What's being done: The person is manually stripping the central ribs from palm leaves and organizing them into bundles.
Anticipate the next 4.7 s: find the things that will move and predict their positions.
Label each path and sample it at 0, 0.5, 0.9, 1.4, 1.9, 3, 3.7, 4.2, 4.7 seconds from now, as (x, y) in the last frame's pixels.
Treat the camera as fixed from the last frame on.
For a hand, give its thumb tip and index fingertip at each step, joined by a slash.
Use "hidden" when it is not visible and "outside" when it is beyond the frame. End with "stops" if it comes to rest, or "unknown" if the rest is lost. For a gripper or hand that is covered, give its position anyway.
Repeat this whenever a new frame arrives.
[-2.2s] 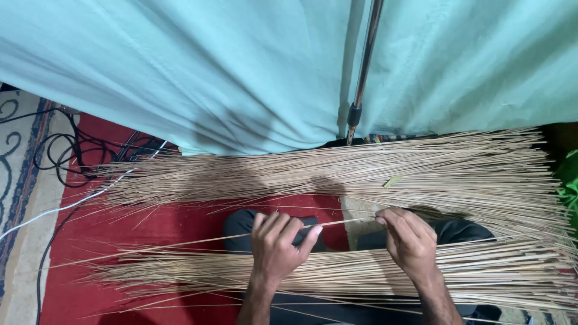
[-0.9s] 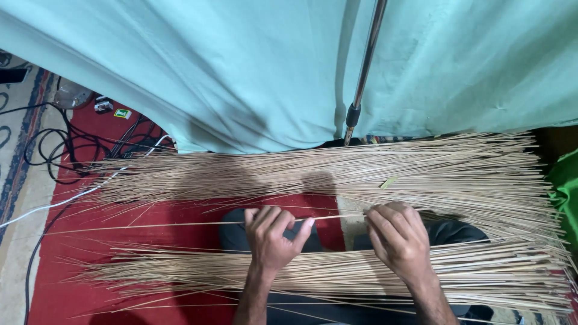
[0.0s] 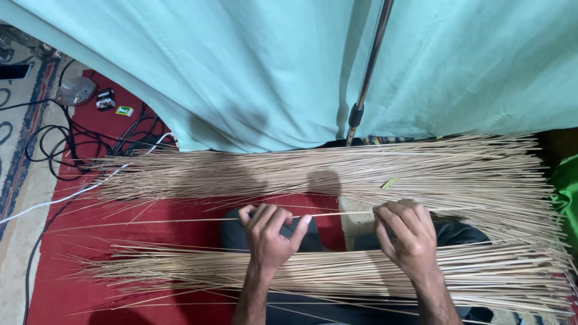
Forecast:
thin palm rib: (253, 218) (298, 216) (320, 216) (329, 217) (342, 222) (350, 225) (360, 226) (358, 219) (347, 218)
left hand: (307, 215)/(292, 226) (320, 218)/(306, 219) (309, 217)/(291, 229) (315, 219)/(301, 219) (313, 221)/(296, 232) (312, 225)/(294, 235) (291, 227)/(292, 228) (261, 220)/(263, 221) (224, 225)/(226, 225)
right hand: (376, 217)/(376, 210) (364, 222)/(365, 216) (368, 218)/(368, 212) (361, 221)/(362, 215) (351, 228)/(353, 220) (346, 229)/(345, 223) (343, 229)/(343, 224) (359, 224)/(359, 219) (385, 224)/(386, 218)

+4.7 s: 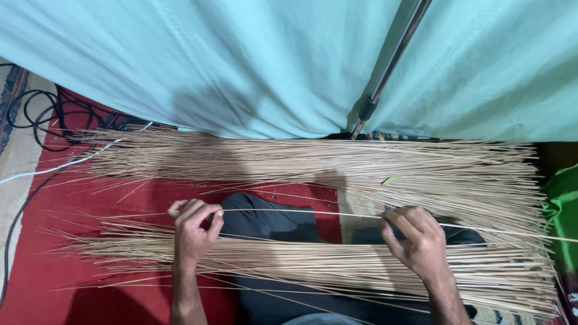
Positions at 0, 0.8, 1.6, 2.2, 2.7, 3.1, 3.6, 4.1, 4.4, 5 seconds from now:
thin palm rib: (348, 214) (328, 236) hidden hidden hidden hidden hidden hidden hidden hidden
left hand: (220, 213)/(222, 214) (173, 245)/(171, 238) (293, 286)/(300, 232) (316, 287)/(343, 249) (323, 271)/(332, 233) (322, 267)/(321, 249) (316, 270)/(326, 245) (318, 276)/(330, 237) (321, 280)/(334, 239) (337, 297)/(342, 238)
right hand: (385, 222)/(386, 217) (410, 250)/(407, 239) (391, 261)/(394, 248) (357, 315)/(359, 240) (366, 264)/(353, 235) (371, 264)/(357, 243) (375, 260)/(366, 250) (369, 280)/(349, 237) (367, 285)/(345, 240) (354, 300)/(346, 239)

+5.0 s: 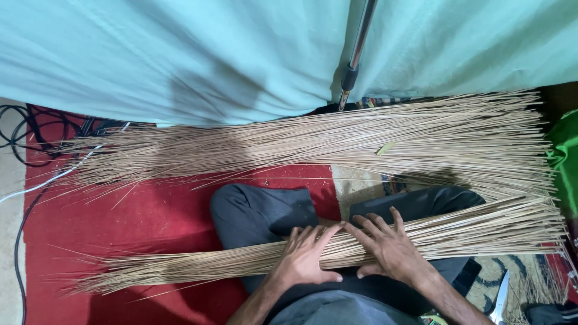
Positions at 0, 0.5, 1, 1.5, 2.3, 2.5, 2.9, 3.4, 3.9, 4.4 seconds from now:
slim bundle of palm ribs: (332, 249) (325, 268) stops
thin palm rib: hidden hidden hidden hidden (325, 142) (323, 150) (316, 174) (308, 200) (307, 203) (303, 207)
left hand: (339, 282)/(339, 223) (283, 159)/(283, 156) (281, 169)/(281, 164) (277, 164)/(277, 163) (204, 169)/(208, 159) (160, 187)/(166, 176) (148, 205)/(156, 197) (152, 223)/(159, 220) (204, 217)/(195, 212) (243, 221)/(242, 220)
right hand: (359, 282)/(345, 223) (356, 154)/(354, 148) (353, 150)/(349, 151) (353, 145)/(350, 148) (393, 130)/(384, 128) (401, 135)/(392, 129) (358, 176)/(358, 158) (275, 213)/(267, 203) (256, 220)/(248, 211) (250, 226)/(245, 219)

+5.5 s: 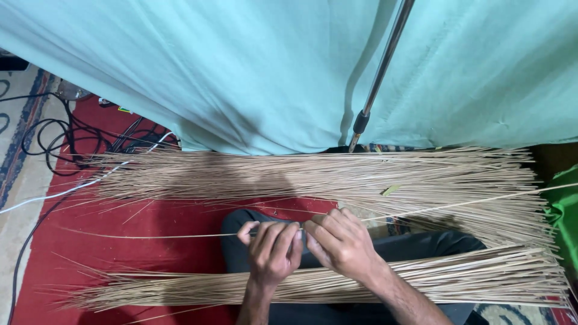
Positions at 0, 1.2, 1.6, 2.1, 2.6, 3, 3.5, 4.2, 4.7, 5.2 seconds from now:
thin palm rib: (330, 225) (318, 226) (315, 221) (308, 230) (295, 224) (274, 233) (273, 233) (325, 229) (336, 262) (335, 265)
left hand: (297, 228)/(297, 224) (297, 228)/(299, 225) (269, 227)/(270, 224) (322, 230)/(325, 226) (282, 226)/(281, 222) (331, 229)/(331, 224) (319, 230)/(319, 225) (275, 237)/(275, 231) (227, 275)/(228, 270) (227, 282)/(227, 281)
right hand: (308, 231)/(306, 224) (339, 231)/(337, 222) (357, 222)/(355, 216) (333, 237)/(332, 227) (366, 223)/(366, 216) (338, 236)/(336, 226) (358, 235)/(356, 224) (463, 227)/(462, 218) (474, 266)/(467, 254) (478, 270)/(474, 261)

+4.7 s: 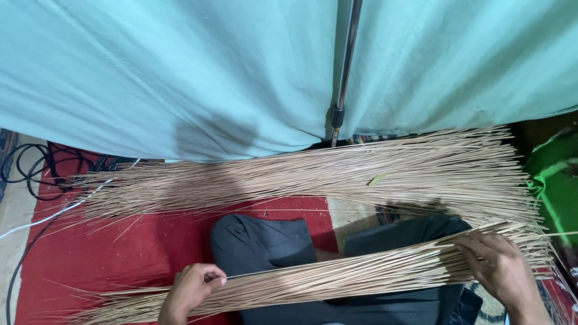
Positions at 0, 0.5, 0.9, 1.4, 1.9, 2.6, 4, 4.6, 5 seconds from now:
left hand: (223, 284)/(223, 279) (225, 292)/(225, 290) (229, 291)/(226, 288) (229, 290)/(225, 288) (226, 289)/(224, 284) (225, 287)/(226, 284) (291, 205)/(291, 204) (291, 199)/(291, 192) (289, 198)/(291, 193)
right hand: (467, 252)/(459, 241) (472, 256)/(467, 247) (472, 255)/(467, 247) (473, 255)/(468, 245) (472, 254)/(466, 245) (471, 253)/(463, 244) (349, 186)/(346, 184) (348, 189)/(348, 188) (348, 188)/(344, 188)

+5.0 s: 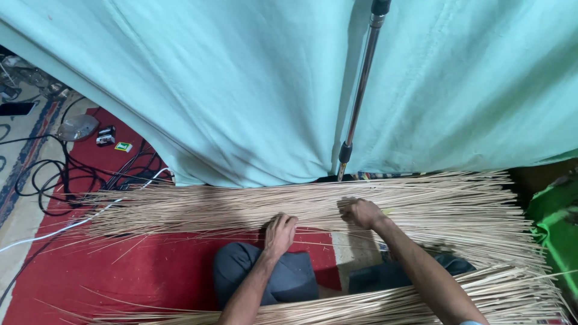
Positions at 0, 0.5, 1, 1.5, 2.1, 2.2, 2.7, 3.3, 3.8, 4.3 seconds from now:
thin palm rib: hidden (335, 203) (355, 195) (354, 269) (328, 214) (328, 210) (334, 229) (319, 235) (303, 246) (290, 243)
left hand: (294, 224)/(296, 219) (291, 216)/(290, 213) (229, 210)/(233, 206) (143, 230)/(153, 219) (129, 233)/(137, 235) (124, 234)/(132, 239) (115, 256)/(133, 250) (174, 252)/(177, 247) (210, 258)/(214, 255) (171, 265)/(174, 260)
right hand: (352, 218)/(348, 218) (353, 203)/(352, 202) (394, 198)/(390, 191) (401, 271)/(395, 259) (426, 215)/(424, 209) (427, 208)/(425, 203) (314, 238)/(314, 226) (258, 246)/(252, 236) (265, 255)/(260, 243) (307, 243)/(305, 238)

